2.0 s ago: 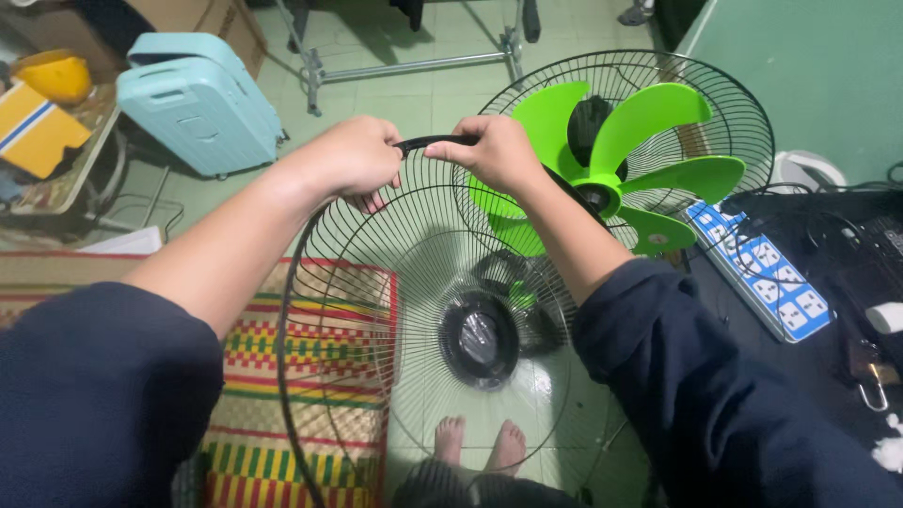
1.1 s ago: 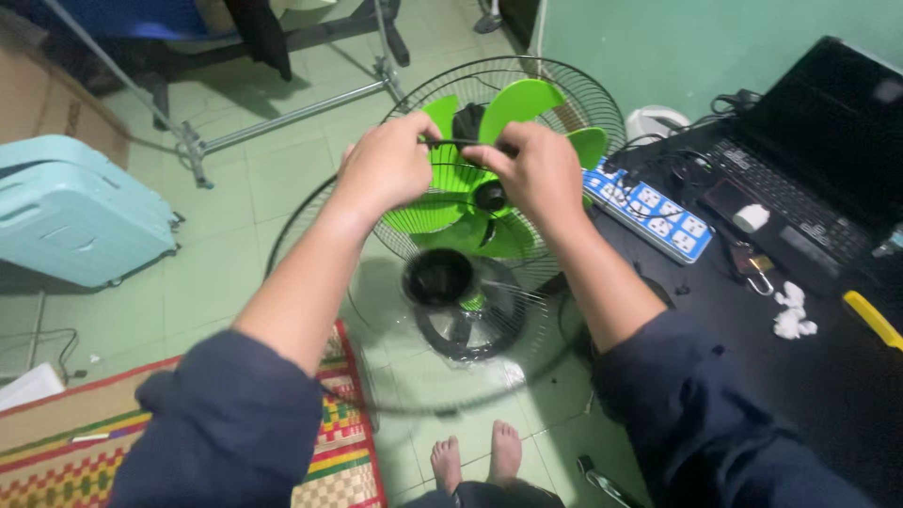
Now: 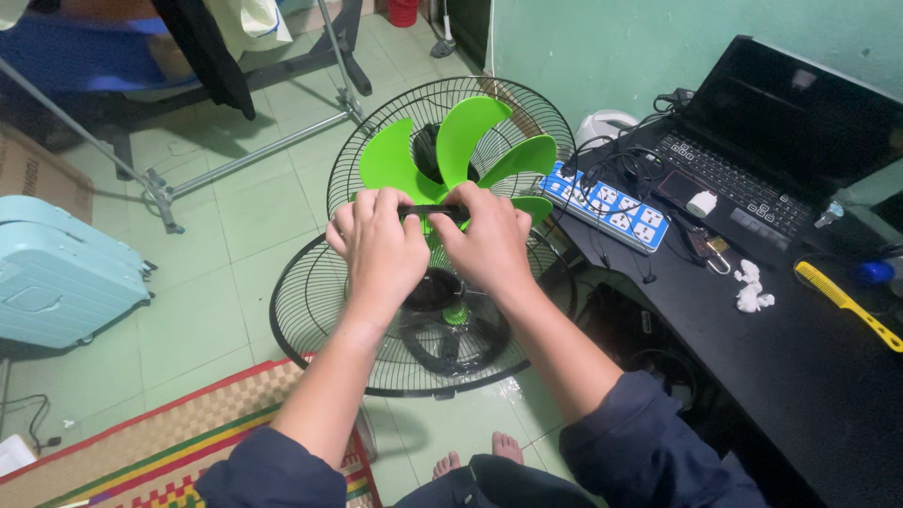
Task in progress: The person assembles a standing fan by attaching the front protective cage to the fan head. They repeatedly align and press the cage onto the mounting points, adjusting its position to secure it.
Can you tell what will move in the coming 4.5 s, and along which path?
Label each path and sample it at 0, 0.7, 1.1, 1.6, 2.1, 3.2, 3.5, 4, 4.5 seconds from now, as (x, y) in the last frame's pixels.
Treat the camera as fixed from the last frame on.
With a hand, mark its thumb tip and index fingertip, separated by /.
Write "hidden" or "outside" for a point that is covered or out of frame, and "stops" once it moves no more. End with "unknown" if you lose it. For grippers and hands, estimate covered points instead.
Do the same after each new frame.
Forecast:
black wire front fan cage: (426, 296) (439, 296) (446, 306) (453, 313) (475, 352) (351, 377) (280, 402) (336, 358) (425, 275)
left hand: (415, 220)/(407, 204) (417, 233)/(413, 210) (412, 239)/(417, 224) (414, 247)/(405, 228) (540, 334)/(530, 298) (298, 311)/(315, 320) (262, 325)/(269, 343) (214, 289)/(226, 301) (252, 226)/(263, 245)
right hand: (434, 220)/(447, 203) (462, 220)/(479, 209) (481, 234)/(488, 218) (480, 240)/(487, 228) (470, 277)/(485, 267) (440, 273)/(445, 268) (437, 280)/(442, 272) (479, 244)/(475, 241) (592, 204)/(576, 221)

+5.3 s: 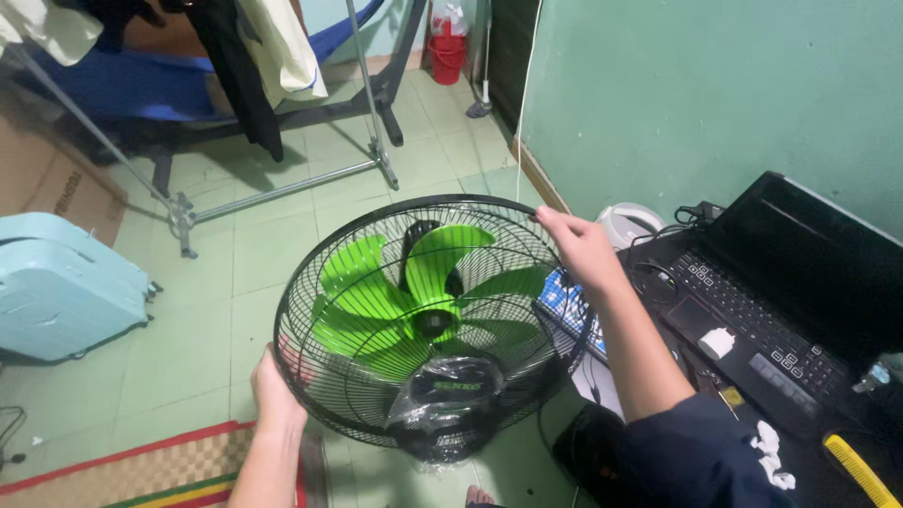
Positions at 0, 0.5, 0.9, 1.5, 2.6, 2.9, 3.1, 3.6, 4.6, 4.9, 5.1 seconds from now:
left hand: (274, 341)/(289, 343) (281, 323)/(297, 320) (285, 319)/(309, 316) (278, 307)/(293, 305) (279, 310)/(291, 304) (282, 311)/(293, 304) (283, 312)/(294, 306) (281, 309)/(303, 300) (286, 307)/(307, 300) stops
right hand: (543, 215)/(538, 225) (531, 226)/(532, 230) (523, 233)/(525, 237) (531, 239)/(533, 243) (543, 243)/(543, 250) (564, 248)/(552, 257) (572, 251)/(559, 273) (590, 267)/(568, 287) (588, 287)/(566, 295) (586, 291)/(566, 298) (587, 292)/(570, 301)

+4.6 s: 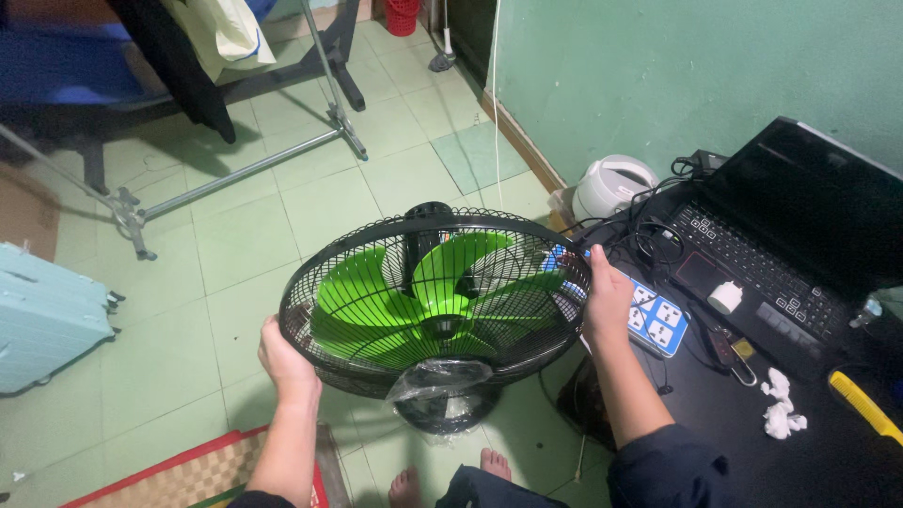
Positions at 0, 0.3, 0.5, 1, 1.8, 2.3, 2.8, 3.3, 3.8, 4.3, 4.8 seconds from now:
left hand: (272, 320)/(294, 307) (270, 316)/(296, 303) (271, 315)/(299, 301) (271, 315)/(297, 302) (304, 266)/(301, 248) (460, 300)/(422, 214) (454, 301)/(425, 212) (451, 303)/(423, 210) (455, 300)/(424, 210) (459, 302)/(427, 211) (467, 289)/(430, 207)
right hand: (599, 251)/(574, 261) (596, 255)/(574, 264) (596, 255)/(578, 266) (519, 221)/(521, 200) (490, 207)/(501, 206) (501, 202)/(504, 195) (580, 230)/(562, 241) (600, 299)/(550, 292) (596, 303)/(545, 295) (583, 306)/(551, 291) (574, 322)/(549, 309)

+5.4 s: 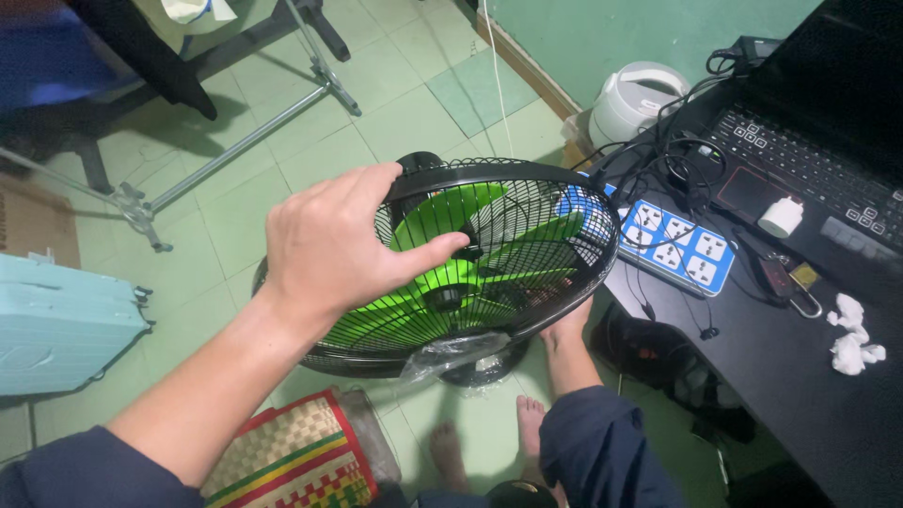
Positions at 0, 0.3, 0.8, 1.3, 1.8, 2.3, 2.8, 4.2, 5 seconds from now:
black wire front fan cage: (443, 279) (439, 278) (441, 283) (438, 287) (465, 291) (470, 284) (468, 288) (418, 285) (442, 273)
left hand: (458, 235)/(397, 173) (443, 214)/(392, 162) (416, 198)/(359, 178) (363, 198)/(337, 186) (288, 249)/(295, 237) (254, 285)/(282, 266) (322, 342)/(345, 312) (297, 238)/(306, 234) (296, 235)/(307, 224)
right hand: (590, 270)/(557, 264) (588, 290)/(556, 280) (582, 300)/(560, 296) (573, 316)/(544, 303) (558, 334)/(522, 314) (574, 318)/(543, 302) (707, 223)/(640, 216) (366, 198)/(394, 171) (538, 150)/(539, 147)

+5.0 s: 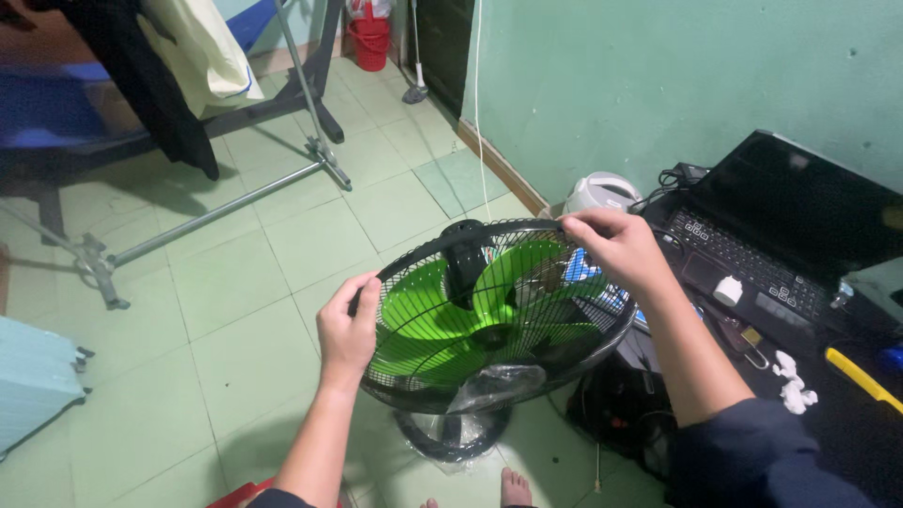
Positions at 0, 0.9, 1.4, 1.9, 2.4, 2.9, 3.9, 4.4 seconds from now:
black wire front fan cage: (494, 319) (488, 328) (483, 329) (472, 329) (466, 330) (458, 328) (459, 336) (462, 342)
left hand: (374, 283)/(376, 277) (614, 245)/(582, 250) (611, 243)/(583, 248) (602, 246)/(578, 249) (616, 258)/(584, 259) (608, 249)/(575, 251) (611, 254)/(576, 257) (619, 258)/(584, 260)
right hand: (570, 226)/(566, 226) (606, 270)/(591, 265) (612, 321)/(577, 316) (588, 341)/(561, 332) (553, 363)/(532, 353) (522, 392)/(506, 382) (497, 402)/(483, 393) (510, 391)/(496, 386)

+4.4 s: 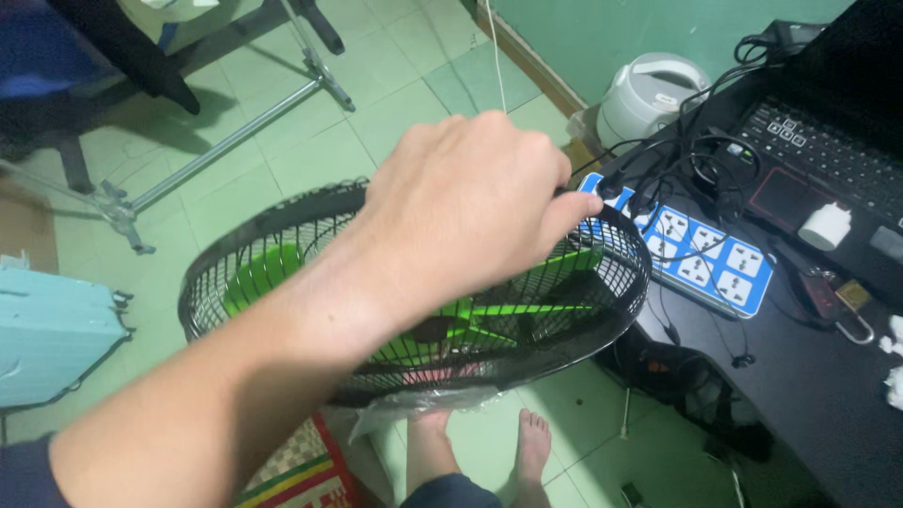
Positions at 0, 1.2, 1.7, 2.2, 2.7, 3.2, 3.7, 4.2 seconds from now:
black wire front fan cage: (416, 299) (422, 283) (425, 284) (409, 290) (415, 279) (418, 287) (425, 281) (472, 274)
left hand: (608, 206)/(547, 207) (355, 367)/(384, 331) (357, 366)/(388, 331) (332, 357)/(362, 323) (316, 344)/(359, 313) (310, 329)/(329, 313) (305, 335)/(327, 314) (186, 267)/(232, 260)
right hand: (508, 337)/(491, 331) (328, 193)/(368, 134) (313, 184)/(359, 144) (316, 199)/(365, 151) (317, 186)/(375, 133) (329, 198)/(385, 145) (350, 172)/(392, 134) (559, 348)/(533, 335)

